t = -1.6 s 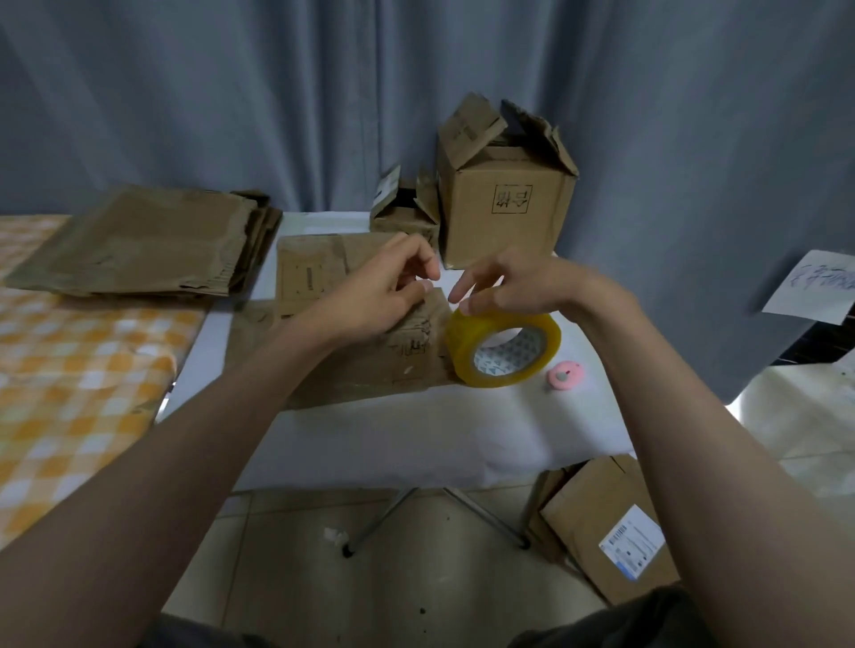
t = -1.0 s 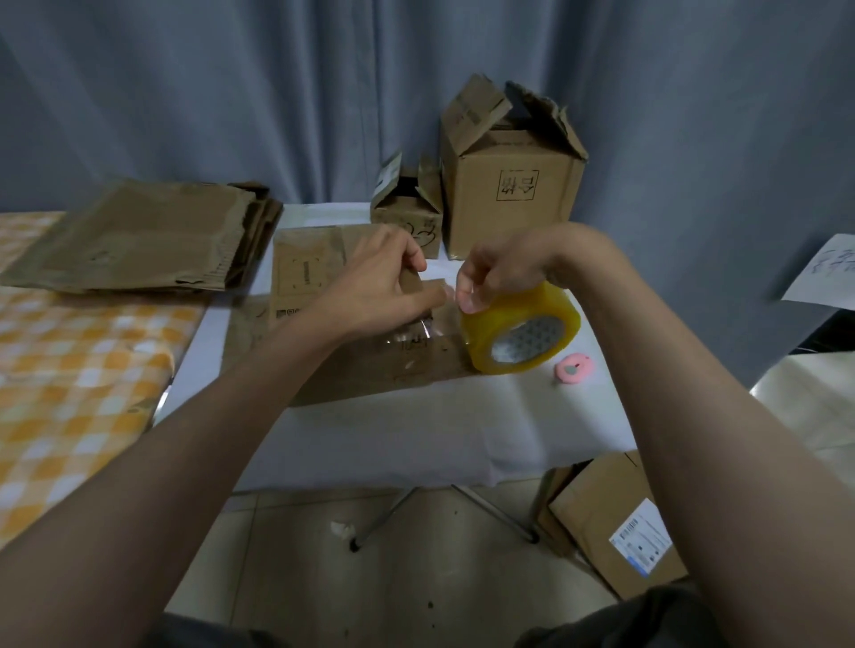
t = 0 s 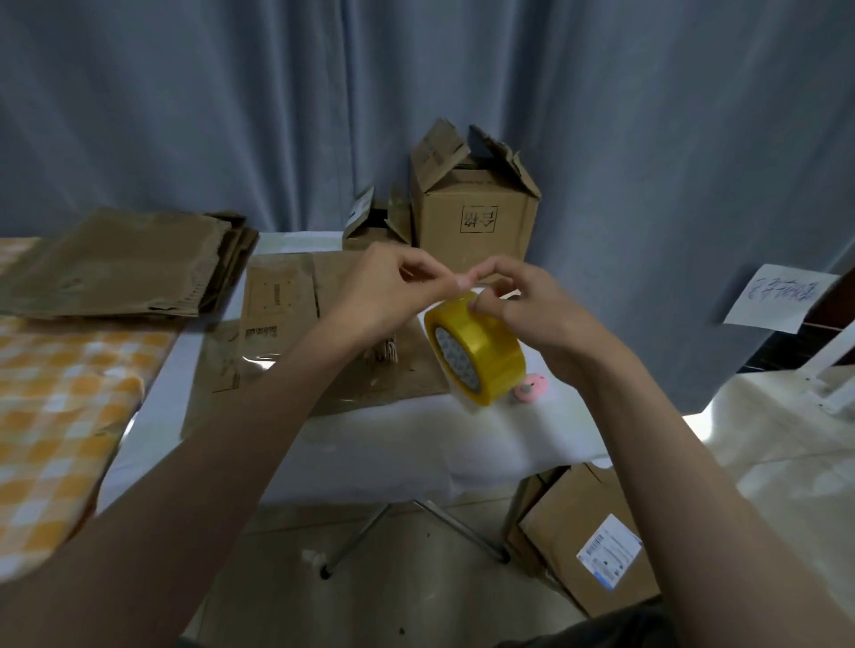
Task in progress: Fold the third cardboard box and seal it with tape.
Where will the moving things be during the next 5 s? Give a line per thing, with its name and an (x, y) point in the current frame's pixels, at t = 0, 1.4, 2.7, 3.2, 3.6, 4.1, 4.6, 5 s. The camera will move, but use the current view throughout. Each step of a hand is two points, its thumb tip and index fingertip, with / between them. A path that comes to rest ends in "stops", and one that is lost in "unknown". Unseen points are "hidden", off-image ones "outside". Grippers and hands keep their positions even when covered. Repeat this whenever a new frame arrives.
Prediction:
yellow tape roll: (474, 350) (471, 347) (456, 346) stops
left hand: (464, 278)/(460, 282) (443, 284)/(443, 248) (268, 333)/(230, 337) (292, 321)/(239, 333) (294, 333)/(242, 337) (269, 362)/(236, 342) (264, 368)/(234, 368) (226, 359)/(238, 364)
right hand: (470, 299)/(460, 288) (469, 307)/(467, 296) (377, 322)/(397, 324) (375, 316)/(385, 308) (366, 322)/(381, 320) (393, 347)/(393, 326) (370, 355)/(393, 339) (374, 347)/(386, 337)

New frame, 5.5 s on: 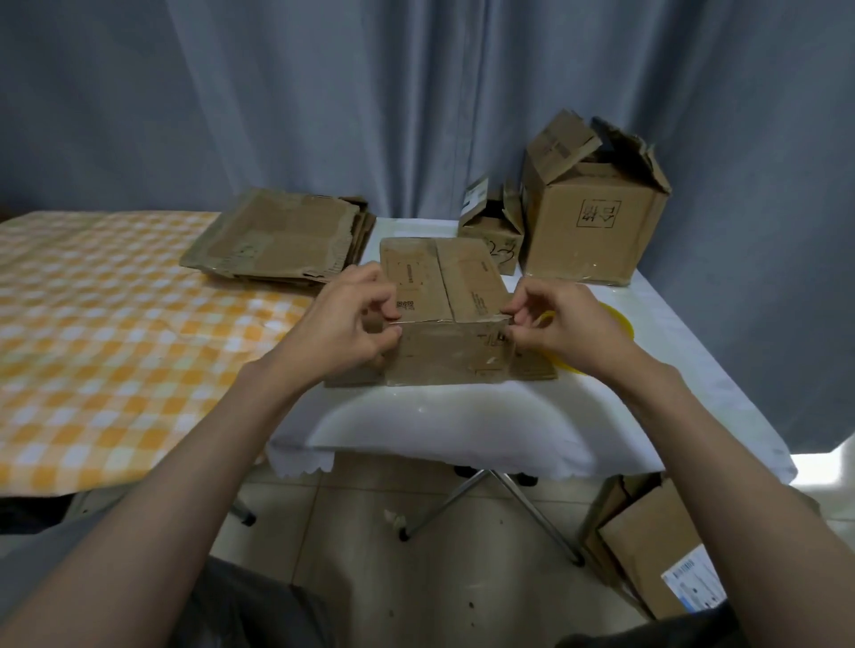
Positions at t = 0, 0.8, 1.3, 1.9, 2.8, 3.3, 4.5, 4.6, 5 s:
small cardboard box: (444, 313) (443, 311) (445, 304) (438, 304) (455, 215) (506, 232) (431, 295) (433, 298) (413, 311)
left hand: (400, 330)/(388, 323) (439, 331)/(426, 284) (418, 308)/(392, 289) (423, 296)/(412, 281) (413, 212)/(389, 201) (475, 276)/(453, 229) (394, 277)/(337, 230) (400, 281)/(353, 232) (406, 331)/(384, 290)
right hand: (503, 333)/(512, 318) (497, 335)/(500, 308) (493, 324)/(502, 310) (440, 279)/(432, 267) (471, 249)/(518, 208) (612, 171)/(594, 194) (510, 248)/(536, 245) (489, 251)/(522, 239) (431, 292)/(458, 263)

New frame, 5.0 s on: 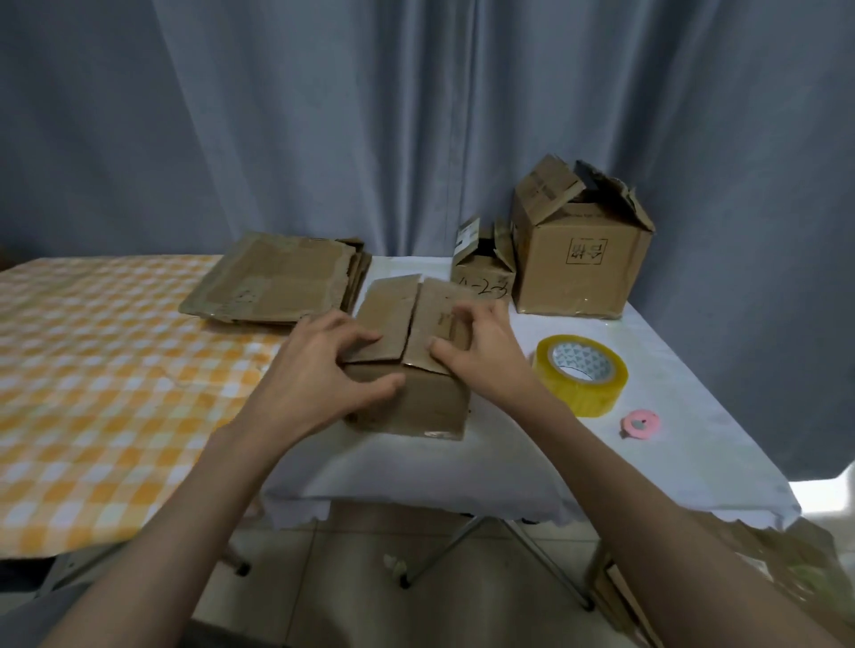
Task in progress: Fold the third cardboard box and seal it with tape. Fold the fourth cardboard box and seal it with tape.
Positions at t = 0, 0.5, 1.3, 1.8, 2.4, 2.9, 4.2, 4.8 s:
small cardboard box: (409, 355) (388, 285) (407, 234) (420, 177) stops
long cardboard box: (272, 278) (272, 278) (272, 278) (270, 276) (273, 285) (257, 251) (446, 334) (426, 343)
left hand: (401, 377)/(380, 334) (385, 327)/(372, 301) (413, 274)/(392, 247) (335, 303)/(305, 297) (340, 327)/(303, 309) (254, 258)/(251, 264) (394, 307)/(396, 311) (379, 308)/(385, 309)
right hand: (426, 336)/(451, 305) (427, 346)/(433, 291) (441, 281)/(443, 242) (382, 285)/(365, 271) (361, 323)/(348, 317) (315, 272)/(321, 281) (509, 335)/(504, 332) (483, 353)/(476, 342)

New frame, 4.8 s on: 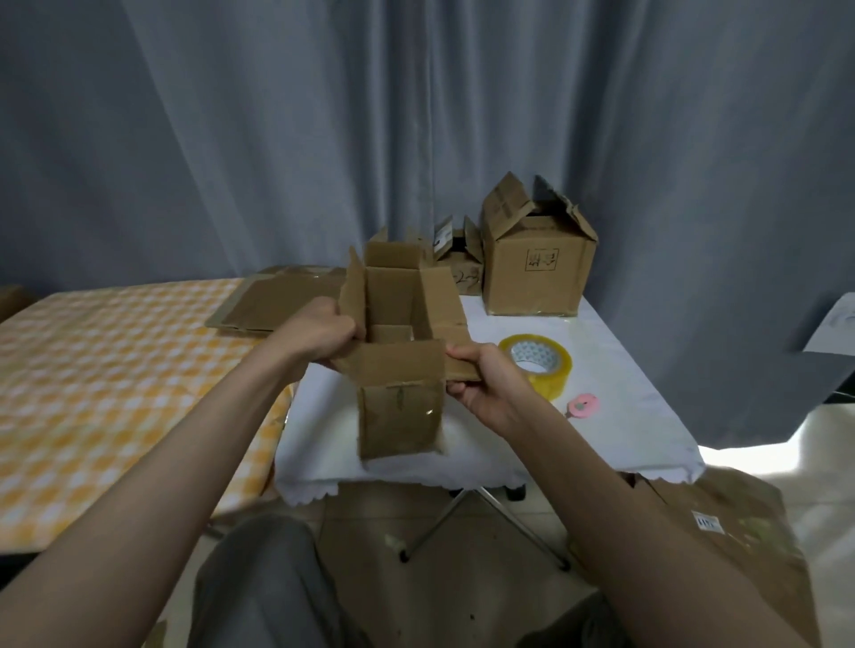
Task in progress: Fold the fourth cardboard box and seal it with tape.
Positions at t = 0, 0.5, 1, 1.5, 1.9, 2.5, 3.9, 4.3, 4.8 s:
long cardboard box: (399, 355) (378, 375) (382, 376) (382, 378) (380, 374) (379, 381) (402, 389) stops
left hand: (361, 330)/(366, 330) (337, 345)/(340, 316) (342, 361)/(352, 346) (380, 388)/(358, 318) (401, 304)/(347, 254) (388, 381)/(381, 302) (411, 346)/(414, 317) (418, 408)/(418, 331) (445, 394)/(431, 342)
right hand: (446, 359)/(441, 351) (424, 367)/(420, 364) (426, 354)/(426, 314) (398, 383)/(423, 328) (396, 392)/(421, 324) (391, 350)/(425, 296) (430, 355)/(413, 323) (484, 332)/(467, 319) (539, 371)/(532, 354)

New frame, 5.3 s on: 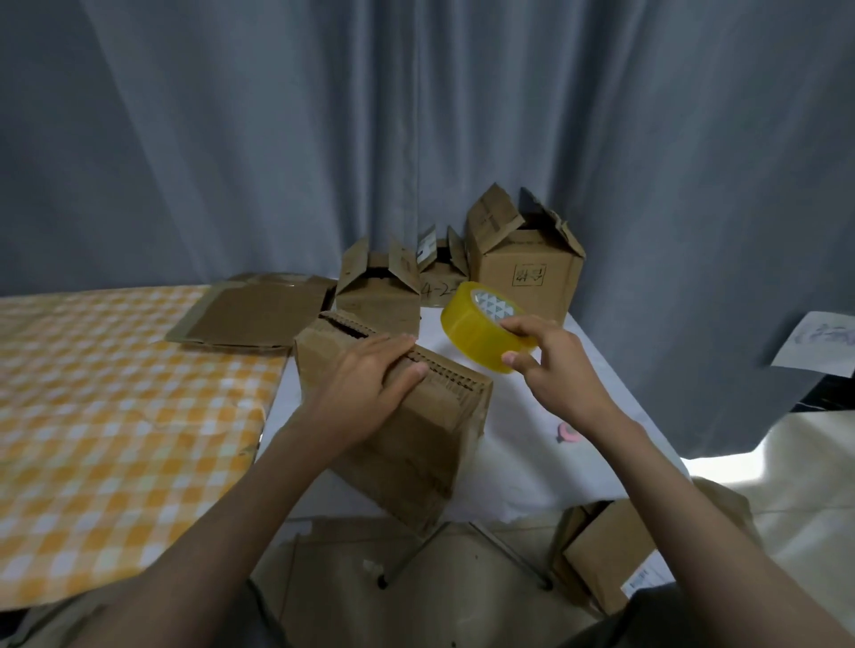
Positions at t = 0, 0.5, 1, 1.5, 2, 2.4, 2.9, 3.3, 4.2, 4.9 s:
yellow tape roll: (486, 326) (490, 311) (501, 310) (500, 310) (481, 295) (407, 304) (368, 318) (359, 318) (371, 326) (383, 305)
left hand: (426, 364)/(418, 337) (454, 301)/(466, 278) (470, 288)/(472, 284) (446, 269)/(439, 258) (382, 244)/(377, 232) (336, 265)/(336, 257) (304, 317)/(312, 312) (317, 328)/(318, 324) (313, 333)/(322, 335) (311, 344)/(319, 317)
right hand: (506, 353)/(494, 322) (508, 341)/(495, 310) (515, 335)/(501, 304) (502, 294)/(505, 311) (455, 285)/(479, 274) (404, 303)/(418, 288) (391, 342)/(408, 303) (389, 340)/(399, 299) (402, 357)/(427, 342) (419, 324)/(433, 298)

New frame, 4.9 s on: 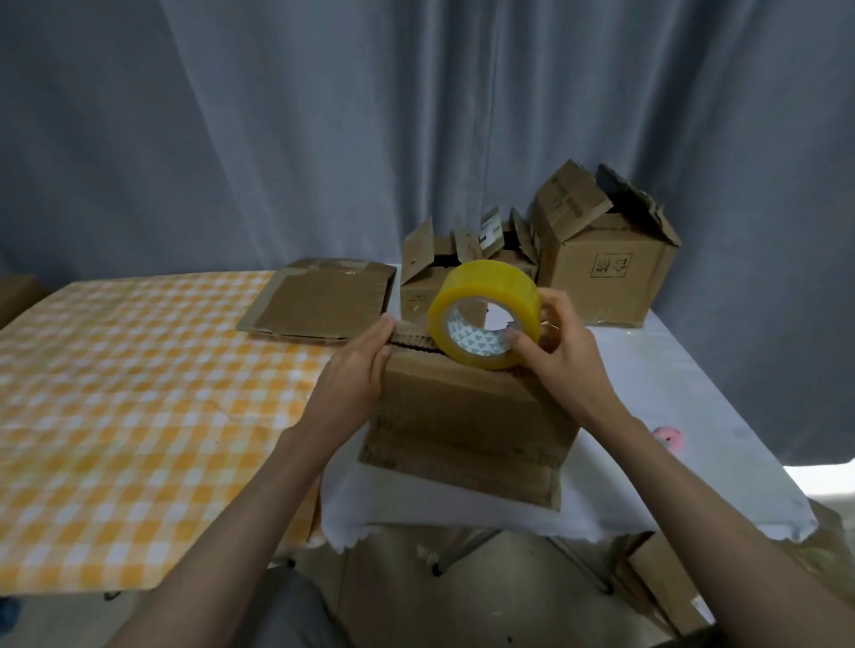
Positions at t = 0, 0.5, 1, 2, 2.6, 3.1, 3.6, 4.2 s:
yellow tape roll: (485, 315) (482, 318) (474, 318) (561, 330) (633, 356) (612, 389) (595, 404) (593, 404)
left hand: (386, 344)/(392, 314) (402, 362)/(412, 326) (429, 372)/(424, 344) (523, 389)/(484, 318) (517, 402)/(484, 328) (499, 388)/(466, 323) (499, 389)/(467, 324) (544, 351)/(527, 321)
right hand: (506, 327)/(520, 298) (504, 317)/(516, 272) (493, 332)/(514, 290) (581, 353)/(593, 316) (675, 356)/(667, 332) (647, 389)/(636, 362) (630, 411)/(621, 384) (663, 449)/(656, 432)

